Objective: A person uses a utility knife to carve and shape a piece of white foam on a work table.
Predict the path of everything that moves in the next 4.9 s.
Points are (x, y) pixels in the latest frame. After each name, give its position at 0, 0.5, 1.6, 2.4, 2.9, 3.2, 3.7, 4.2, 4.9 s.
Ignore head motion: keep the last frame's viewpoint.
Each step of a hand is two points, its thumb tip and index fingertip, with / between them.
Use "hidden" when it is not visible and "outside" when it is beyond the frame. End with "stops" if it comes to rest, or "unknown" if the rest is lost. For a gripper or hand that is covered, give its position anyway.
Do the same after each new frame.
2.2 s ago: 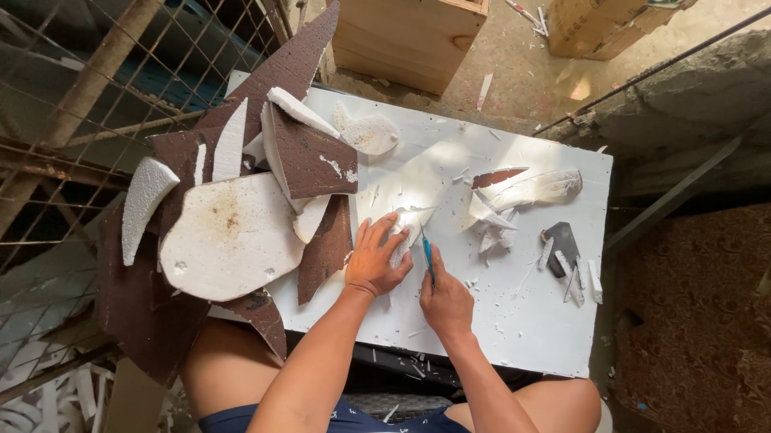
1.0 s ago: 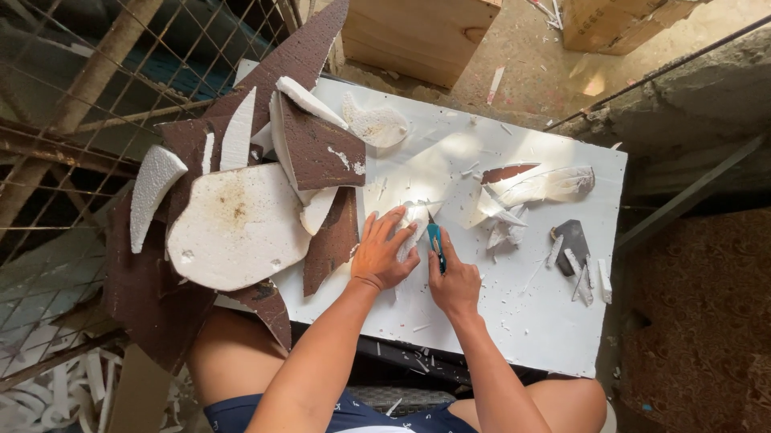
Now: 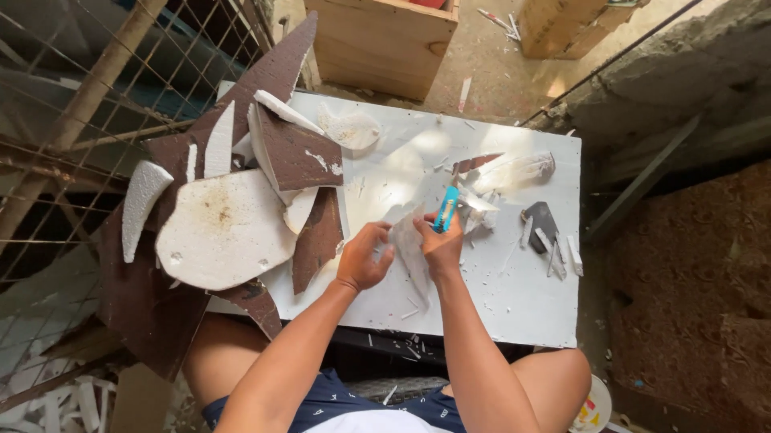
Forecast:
blue utility knife: (447, 208) (552, 261) (478, 286) (436, 262) (451, 253) (419, 271) (406, 275) stops
carved white foam wedge: (410, 249) (493, 230) (441, 236) (412, 243) (416, 248) (416, 247) (419, 248) stops
left hand: (393, 249)/(384, 244) (431, 339)/(411, 342) (423, 280)/(414, 260) (413, 251)/(402, 240) (406, 247)/(400, 246) stops
right hand: (415, 219)/(428, 218) (527, 240)/(544, 254) (449, 273)/(466, 278) (431, 272)/(428, 264) (450, 260)/(443, 253) (419, 279)/(421, 257) (407, 286)/(412, 263) stops

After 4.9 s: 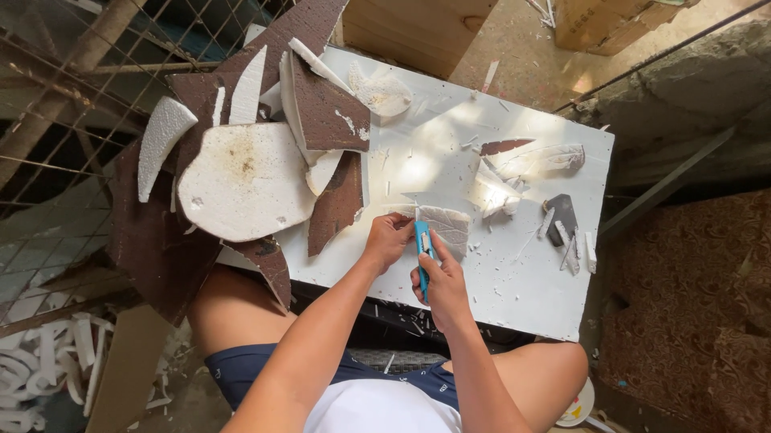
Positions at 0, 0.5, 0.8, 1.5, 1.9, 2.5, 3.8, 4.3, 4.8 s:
blue utility knife: (424, 248) (420, 243) (416, 239) (415, 239) (415, 234) (410, 235) (445, 231) (477, 245) (469, 246)
left hand: (426, 220)/(421, 220) (424, 221)/(421, 222) (423, 225)/(422, 222) (416, 218)/(411, 226) (418, 223)/(416, 219) (414, 228)/(418, 220) (424, 221)/(409, 243) (420, 257)/(433, 228) (420, 270)/(430, 235)
right hand: (423, 256)/(429, 233) (420, 248)/(424, 225) (416, 244)/(420, 222) (415, 246)/(424, 220) (415, 243)/(418, 221) (412, 242)/(416, 221) (429, 246)/(433, 241) (470, 252)/(480, 245) (460, 251)/(470, 244)

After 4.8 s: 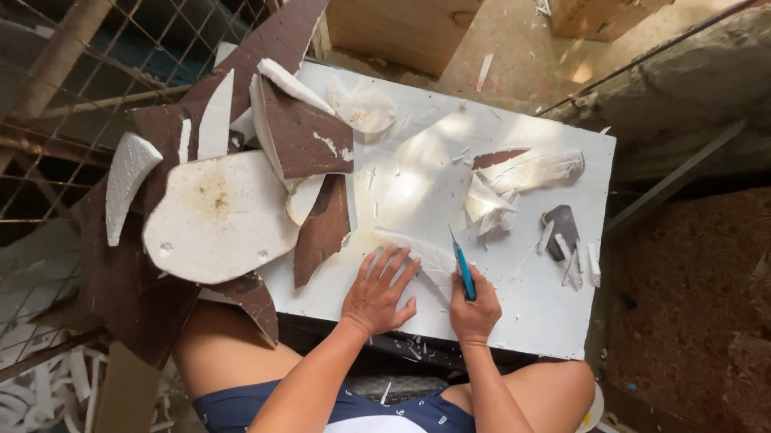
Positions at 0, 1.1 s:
blue utility knife: (464, 268) (449, 276)
left hand: (413, 296)/(421, 261) (406, 273)/(391, 288)
right hand: (455, 274)/(465, 266) (437, 289)/(449, 279)

